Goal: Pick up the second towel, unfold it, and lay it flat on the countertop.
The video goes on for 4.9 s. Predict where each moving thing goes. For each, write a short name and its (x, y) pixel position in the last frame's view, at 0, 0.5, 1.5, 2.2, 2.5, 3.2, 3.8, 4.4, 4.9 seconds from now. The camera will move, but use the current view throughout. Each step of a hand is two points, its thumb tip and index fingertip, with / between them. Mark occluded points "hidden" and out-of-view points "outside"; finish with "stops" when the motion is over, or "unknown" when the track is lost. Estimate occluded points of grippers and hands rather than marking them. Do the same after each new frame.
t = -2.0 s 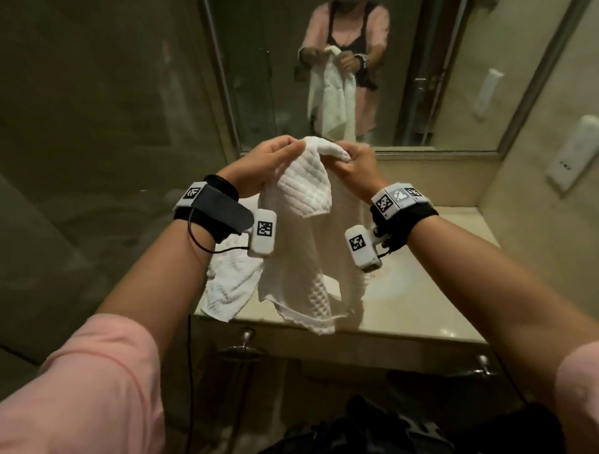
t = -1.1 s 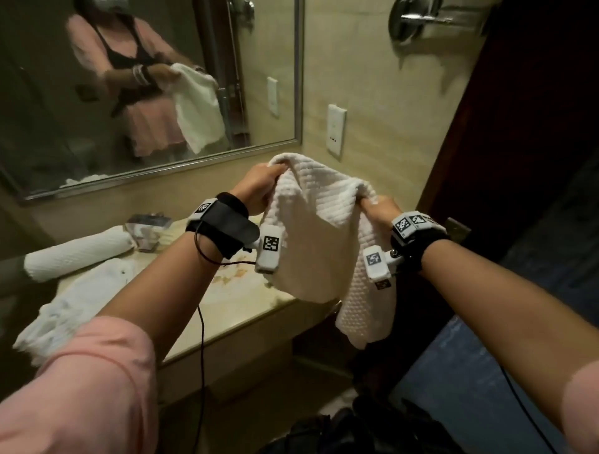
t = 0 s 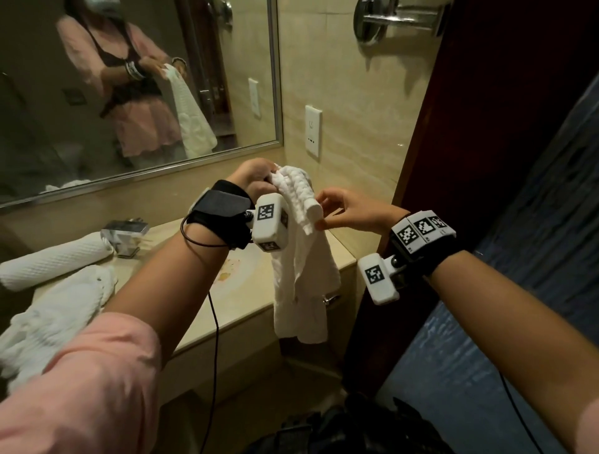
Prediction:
white textured towel: (302, 257) (323, 281) (299, 280) (241, 282) (231, 282) (231, 288) (225, 313) (242, 279) (246, 244)
left hand: (276, 171)/(278, 172) (281, 202)/(288, 210) (284, 162)/(285, 179) (188, 169)/(197, 183) (167, 160)/(178, 175) (135, 207)/(133, 224) (122, 217)/(125, 231) (131, 184)/(116, 198) (144, 162)/(145, 164)
right hand: (316, 226)/(311, 211) (325, 181)/(327, 189) (297, 209)/(300, 216) (306, 267)/(312, 268) (301, 262)/(303, 269) (330, 189)/(331, 196) (313, 212)/(320, 217) (325, 146)/(331, 152) (301, 120)/(306, 121)

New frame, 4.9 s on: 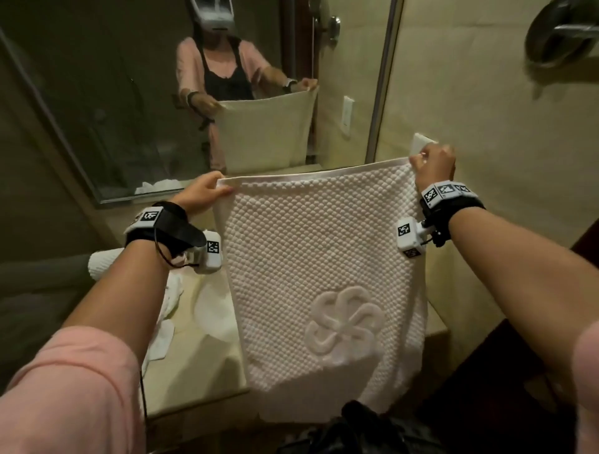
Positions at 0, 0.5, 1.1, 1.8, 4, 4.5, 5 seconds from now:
white textured towel: (326, 295) (329, 273) (315, 284) (315, 294) (326, 298) stops
left hand: (233, 186)/(234, 188) (242, 181)/(235, 183) (239, 216)/(236, 216) (240, 234)/(239, 236) (244, 320)/(244, 324) unknown
right hand: (417, 155)/(422, 155) (371, 159)/(381, 159) (348, 194)/(358, 192) (344, 216)/(353, 210) (398, 298)/(406, 297) unknown

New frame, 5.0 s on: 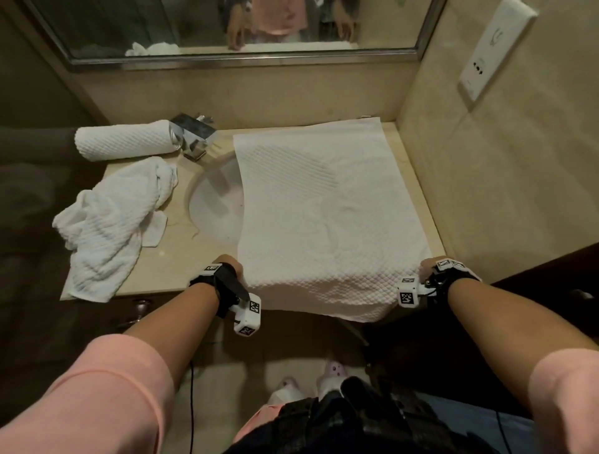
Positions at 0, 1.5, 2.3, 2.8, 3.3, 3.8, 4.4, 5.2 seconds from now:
left hand: (238, 283)/(232, 279) (237, 298)/(235, 295) (248, 294)/(249, 295) (236, 296)/(233, 297) (227, 246)/(231, 248) (246, 169)/(253, 171) (250, 140)/(245, 144) (247, 138)/(234, 140)
right hand: (424, 281)/(430, 281) (417, 286)/(426, 286) (401, 285)/(414, 284) (408, 284)/(408, 283) (407, 262)/(409, 260) (396, 192)/(401, 190) (378, 144)/(383, 146) (382, 136)/(384, 136)

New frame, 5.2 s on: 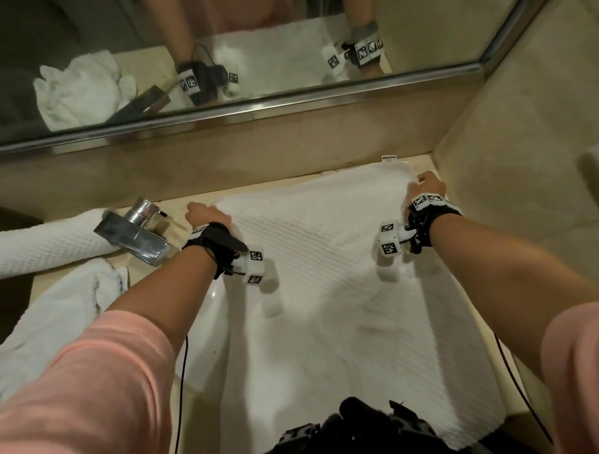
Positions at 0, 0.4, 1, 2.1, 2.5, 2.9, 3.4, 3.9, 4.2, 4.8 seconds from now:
left hand: (221, 208)/(204, 210) (214, 188)/(211, 187) (226, 206)/(228, 198) (256, 263)/(250, 255) (246, 299)/(240, 288) (230, 364)/(222, 350) (231, 382)/(212, 359) (200, 330)/(203, 320) (216, 319)/(221, 313) (235, 316)/(245, 314)
right hand: (415, 184)/(416, 180) (427, 168)/(427, 168) (403, 180)/(404, 172) (409, 299)/(409, 299) (430, 360)/(432, 374) (440, 398)/(444, 400) (376, 376)/(386, 407) (291, 357)/(300, 371) (258, 366)/(253, 359) (233, 376)/(236, 373)

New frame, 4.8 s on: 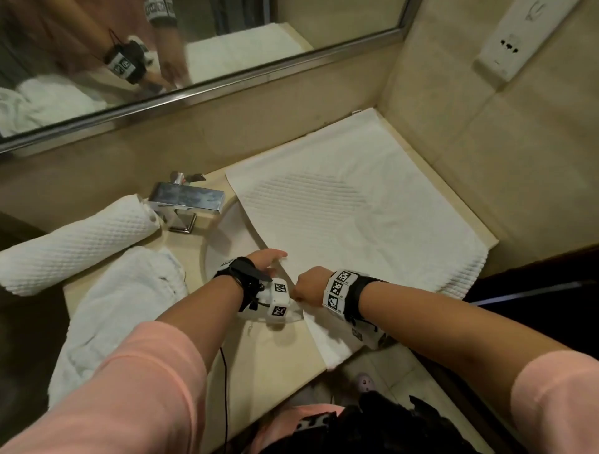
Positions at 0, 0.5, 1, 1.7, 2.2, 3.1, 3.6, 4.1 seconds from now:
white textured towel: (351, 225) (358, 219) (380, 218) (412, 229) (386, 221) stops
left hand: (283, 255)/(287, 255) (282, 217)/(272, 207) (327, 169)/(308, 139) (394, 144)/(380, 105) (398, 141)/(391, 124) (315, 146)/(315, 142) (313, 143)/(307, 142) (312, 144)/(303, 145)
right hand: (304, 294)/(303, 296) (334, 286)/(346, 286) (410, 273)/(405, 267) (485, 231)/(487, 234) (460, 223)/(458, 224) (383, 128)/(386, 130) (370, 114)/(369, 116) (371, 122)/(372, 124)

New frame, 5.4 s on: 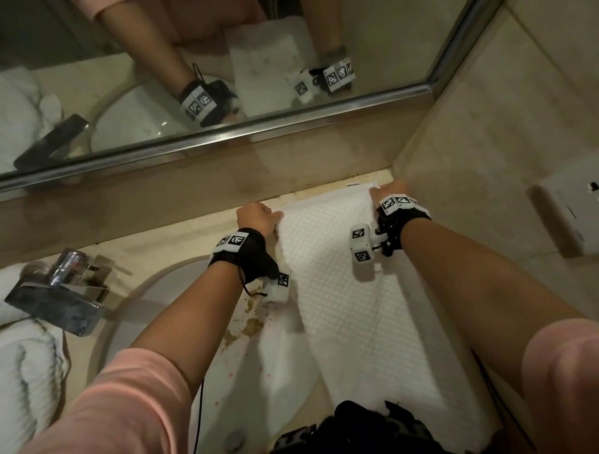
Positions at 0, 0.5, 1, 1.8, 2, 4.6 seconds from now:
white textured towel: (367, 314) (367, 315) (365, 316) (366, 310) (365, 309) (370, 338)
left hand: (280, 211)/(273, 218) (274, 211)/(274, 222) (270, 212)/(268, 223) (267, 196)/(266, 201) (269, 195)/(266, 201) unknown
right hand: (372, 190)/(376, 196) (365, 193)/(378, 198) (365, 192)/(374, 192) (370, 177)/(376, 175) (369, 178)/(376, 177) (449, 394)/(463, 384)

